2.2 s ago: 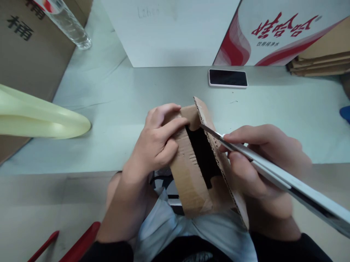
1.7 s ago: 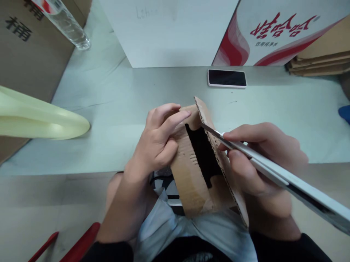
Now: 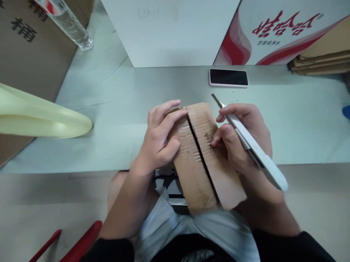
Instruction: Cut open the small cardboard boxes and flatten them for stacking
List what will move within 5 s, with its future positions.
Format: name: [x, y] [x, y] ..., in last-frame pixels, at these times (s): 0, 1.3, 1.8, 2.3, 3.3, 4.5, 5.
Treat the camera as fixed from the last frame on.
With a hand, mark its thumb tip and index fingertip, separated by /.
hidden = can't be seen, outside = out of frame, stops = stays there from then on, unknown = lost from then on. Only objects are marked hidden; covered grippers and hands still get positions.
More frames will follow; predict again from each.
white utility knife: [250, 143] [251, 136] [256, 133] [250, 126] [238, 127] [251, 123] [241, 126]
small brown cardboard box: [205, 159] [168, 116] [175, 110] [185, 107] [173, 101] [166, 129] [162, 120]
right hand: [216, 127]/[215, 114] [219, 116]/[222, 117] [227, 119]/[230, 115] [222, 113]/[246, 110] [216, 114]/[228, 113] [224, 113]/[238, 111] [215, 122]/[225, 115]

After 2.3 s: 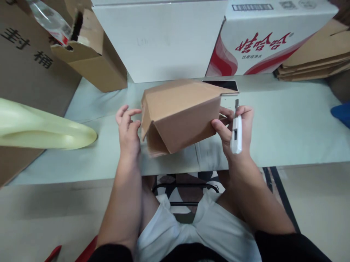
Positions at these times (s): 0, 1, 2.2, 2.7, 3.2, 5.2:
white utility knife: [237, 131] [228, 132] [239, 128] [231, 131] [245, 121] [248, 49]
small brown cardboard box: [180, 116] [170, 111] [164, 136] [160, 128] [154, 105] [311, 42]
left hand: [140, 119]/[137, 114] [157, 134]/[111, 99] [113, 116]/[125, 116] [106, 111]/[123, 106] [108, 118]/[104, 105] [83, 116]/[97, 110]
right hand: [211, 121]/[234, 117] [207, 121]/[219, 120] [214, 121]/[227, 117] [207, 129]/[217, 121] [224, 112]/[225, 114] [243, 68]/[240, 68]

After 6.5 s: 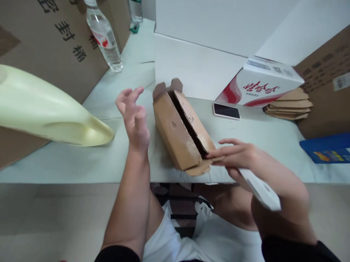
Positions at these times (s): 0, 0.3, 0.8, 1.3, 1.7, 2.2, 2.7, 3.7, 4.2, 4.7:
white utility knife: [258, 188] [269, 208] [241, 170] [254, 141] [237, 143] [233, 135] [268, 144] [268, 154] [268, 146] [258, 145]
small brown cardboard box with clear tape: [182, 131] [189, 145] [186, 132] [192, 132] [191, 131] [174, 123] [200, 103] [197, 149] [221, 163] [219, 165]
right hand: [224, 168]/[209, 172] [238, 187]/[225, 194] [226, 153]/[211, 148] [233, 135]/[223, 136] [224, 142]/[216, 143] [220, 137]/[216, 135] [244, 144]/[224, 121] [247, 162]/[223, 158] [230, 139]/[227, 134] [226, 133]/[217, 133]

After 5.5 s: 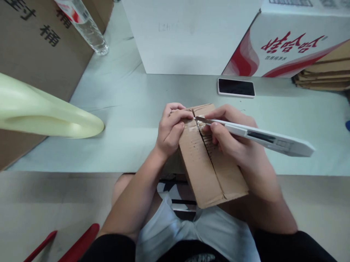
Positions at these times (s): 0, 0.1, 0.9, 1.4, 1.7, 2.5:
white utility knife: [257, 135] [261, 135] [283, 138] [243, 183] [236, 167] [297, 154]
small brown cardboard box with clear tape: [211, 156] [211, 156] [211, 157] [199, 156] [204, 159] [213, 146]
left hand: [184, 124]/[194, 121] [183, 123]/[193, 120] [183, 123]/[183, 107] [167, 115]/[162, 102] [173, 121]/[175, 106] [211, 207]/[215, 171]
right hand: [209, 124]/[204, 125] [211, 124]/[207, 125] [218, 133]/[214, 139] [202, 173]/[209, 164] [202, 158]/[212, 152] [275, 128]/[277, 136]

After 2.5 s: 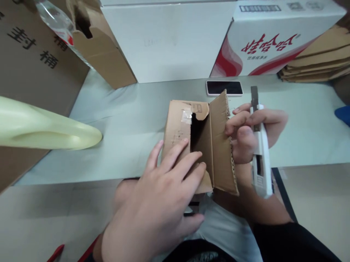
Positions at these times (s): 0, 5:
white utility knife: [260, 146] [231, 119]
small brown cardboard box with clear tape: [197, 146] [157, 99]
left hand: [202, 203]/[203, 168] [110, 112]/[112, 106]
right hand: [240, 125]/[246, 131] [209, 111]/[207, 116]

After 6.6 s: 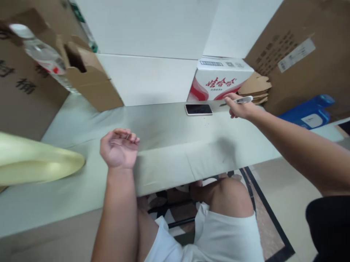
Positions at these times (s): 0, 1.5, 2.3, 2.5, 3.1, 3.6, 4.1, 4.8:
white utility knife: [240, 100] [214, 154] [233, 185] [232, 190] [201, 158] [198, 157] [198, 142] [203, 131]
small brown cardboard box with ragged flaps: [94, 80] [126, 152] [158, 149] [154, 152] [154, 142] [156, 136] [156, 138] [158, 139]
left hand: [112, 128]/[121, 134] [95, 135]/[107, 129] [96, 136]/[90, 141] [96, 134]/[89, 140] [108, 139]/[101, 143] [117, 135]/[96, 125] [125, 132]/[106, 124] [132, 135]/[133, 125]
right hand: [224, 100]/[225, 101] [187, 156]/[183, 166] [203, 176]/[191, 173] [206, 181]/[196, 180] [188, 153]/[183, 141] [187, 145]/[185, 133] [183, 144]/[186, 127] [190, 139]/[186, 130]

